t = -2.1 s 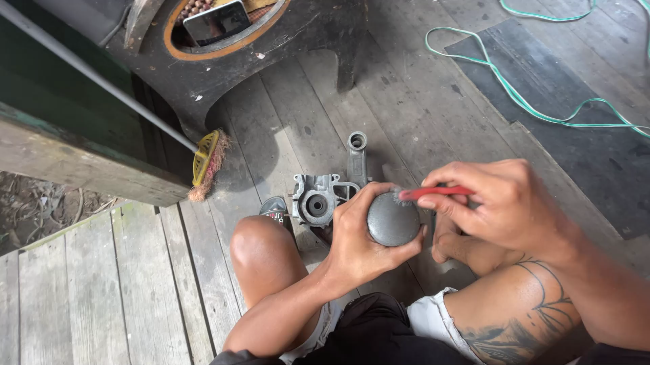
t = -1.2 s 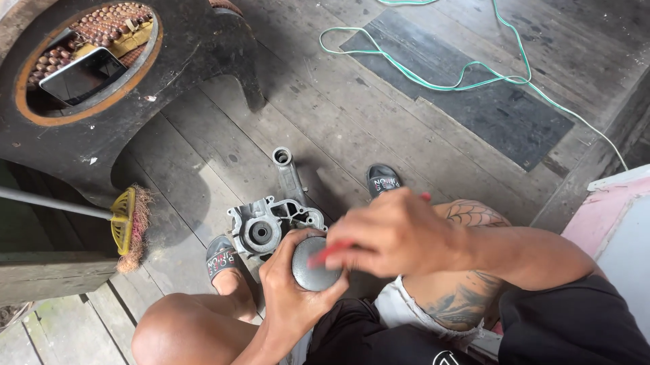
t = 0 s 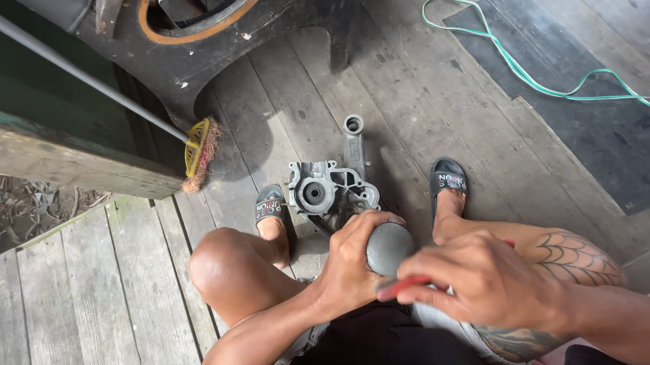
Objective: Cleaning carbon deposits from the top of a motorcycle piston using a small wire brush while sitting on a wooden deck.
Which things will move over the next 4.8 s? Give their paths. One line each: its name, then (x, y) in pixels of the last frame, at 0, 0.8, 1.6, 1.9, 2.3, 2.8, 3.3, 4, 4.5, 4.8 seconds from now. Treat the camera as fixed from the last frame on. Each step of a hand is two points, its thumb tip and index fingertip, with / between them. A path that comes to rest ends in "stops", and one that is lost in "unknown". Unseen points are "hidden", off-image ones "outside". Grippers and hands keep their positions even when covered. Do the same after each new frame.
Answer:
small red-handled wire brush: (411, 283) (420, 271) (434, 250) (425, 265) (422, 284) (429, 266) (437, 254) (433, 266) (437, 250) (438, 250)
right hand: (401, 296)/(412, 279) (404, 278)/(416, 271) (429, 262)/(429, 243) (418, 273)/(417, 260) (414, 295)/(417, 281) (421, 278)/(422, 267) (430, 271)/(430, 252) (423, 278)/(424, 259) (429, 265)/(432, 246) (430, 265)/(432, 247)

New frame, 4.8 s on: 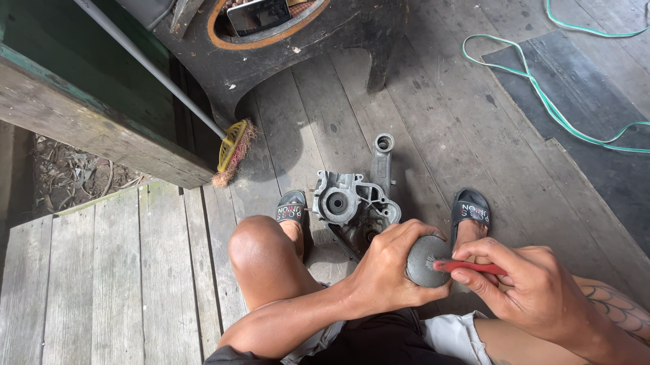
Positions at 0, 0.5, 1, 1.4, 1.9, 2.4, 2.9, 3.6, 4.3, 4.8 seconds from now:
small red-handled wire brush: (468, 266) (471, 262) (473, 259) (473, 259) (473, 259) (478, 249) (470, 261) (455, 282) (469, 259) (459, 276)
right hand: (458, 280)/(463, 262) (463, 276)/(467, 257) (463, 275)/(468, 255) (462, 274)/(468, 256) (464, 274)/(468, 254) (464, 261)/(465, 238) (454, 270)/(459, 262) (428, 293)/(443, 286) (450, 264)/(459, 262) (443, 283)/(449, 277)

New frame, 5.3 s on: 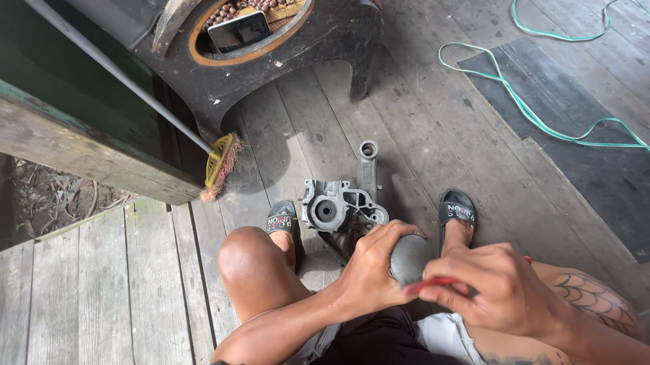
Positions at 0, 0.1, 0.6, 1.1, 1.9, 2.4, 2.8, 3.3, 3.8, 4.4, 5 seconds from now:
gray metal piston: (411, 260) (412, 259) (411, 259) (413, 261) (413, 264) (403, 266) (408, 271) (402, 271) (409, 265) (408, 272) (409, 274)
small red-handled wire brush: (438, 283) (448, 267) (437, 288) (443, 278) (458, 260) (466, 259) (430, 300) (425, 285) (475, 271) (490, 281) (500, 277)
left hand: (426, 286)/(418, 235) (427, 286)/(419, 233) (428, 287)/(419, 235) (432, 286)/(420, 236) (431, 287)/(423, 242) (411, 251)/(427, 237) (413, 236)/(431, 238) (404, 236)/(422, 236) (413, 234)/(432, 227) (414, 242)/(439, 235) (415, 243)/(446, 237)
right hand: (421, 294)/(431, 284) (432, 276)/(440, 271) (421, 300)/(430, 289) (427, 287)/(434, 281) (445, 268)/(446, 257) (445, 260)/(457, 251) (417, 305)/(428, 296) (413, 284)/(422, 275) (464, 277)/(475, 256) (482, 293)/(491, 266) (486, 285)/(499, 264)

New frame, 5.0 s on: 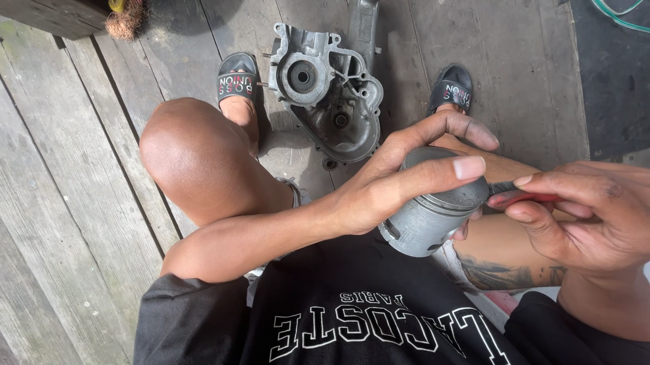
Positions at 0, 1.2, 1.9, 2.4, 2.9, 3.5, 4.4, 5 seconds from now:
gray metal piston: (432, 203) (433, 200) (436, 202) (433, 202) (449, 198) (461, 199) (460, 204) (465, 205)
small red-handled wire brush: (524, 199) (510, 226) (514, 225) (521, 213) (532, 217) (521, 246) (520, 248) (531, 254)
left hand: (465, 165)/(493, 151) (468, 178)/(484, 146) (471, 192)/(487, 152) (465, 189)/(485, 153) (472, 238)/(484, 129) (458, 253)/(465, 122) (456, 258)/(468, 127) (459, 262)/(468, 127)
right hand: (501, 206)/(528, 184) (502, 233)/(522, 208) (512, 239)/(523, 206) (515, 226)/(535, 191) (522, 232)/(540, 199) (516, 261)/(531, 226) (515, 268)/(518, 238) (541, 271)/(534, 243)

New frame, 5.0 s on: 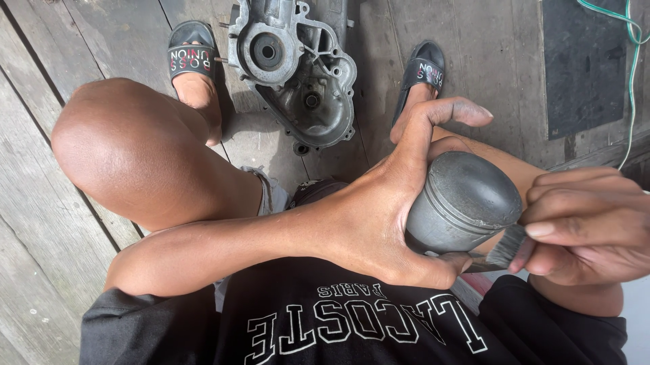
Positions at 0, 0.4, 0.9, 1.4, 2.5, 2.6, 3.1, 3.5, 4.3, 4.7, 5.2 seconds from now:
gray metal piston: (463, 205) (459, 209) (456, 208) (450, 211) (447, 195) (446, 190) (448, 164) (452, 163) (456, 194) (432, 196) (431, 206)
small red-handled wire brush: (518, 248) (517, 240) (531, 230) (531, 221) (513, 215) (508, 210) (495, 198) (562, 192) (498, 214) (492, 200) (479, 218)
left hand: (451, 264)/(472, 116) (452, 265)/(477, 125) (449, 269)/(474, 124) (438, 270)/(466, 124) (455, 247)/(437, 102) (450, 239)/(432, 101) (445, 204)/(439, 105) (455, 209)/(442, 86) (470, 236)/(484, 104) (431, 225)/(466, 171) (432, 227)/(466, 180)
right hand: (527, 267)/(522, 238) (524, 258)/(524, 221) (523, 248)/(535, 215) (520, 240)/(539, 208) (502, 225)/(520, 199) (499, 226)/(517, 197) (490, 204)/(511, 178) (578, 196)/(594, 190) (476, 218)/(504, 205) (468, 209)/(489, 197) (455, 225)/(471, 217)

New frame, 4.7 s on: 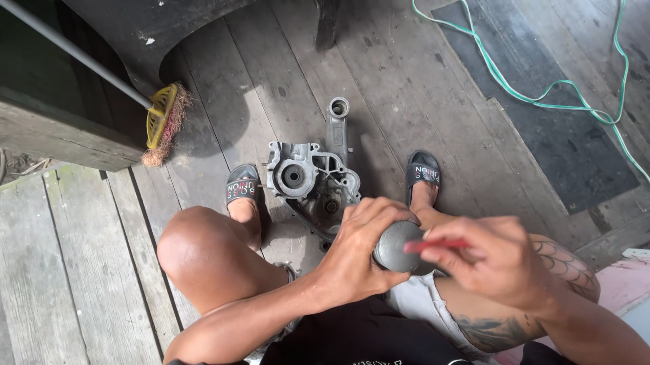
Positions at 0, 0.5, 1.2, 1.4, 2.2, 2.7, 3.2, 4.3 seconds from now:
small red-handled wire brush: (438, 244) (430, 258) (442, 254) (445, 259) (429, 278) (423, 284) (447, 253) (424, 278)
left hand: (405, 270)/(413, 226) (408, 273)/(416, 232) (408, 273)/(423, 232) (410, 274)/(418, 225) (414, 239)/(421, 208) (415, 241)/(420, 211) (420, 239)/(420, 210) (410, 230)/(410, 207)
right hand: (426, 254)/(433, 242) (418, 266)/(422, 255) (433, 259)/(439, 252) (435, 264)/(442, 254) (420, 285)/(431, 270) (417, 290)/(420, 277) (443, 256)/(450, 247) (417, 288)/(418, 275)

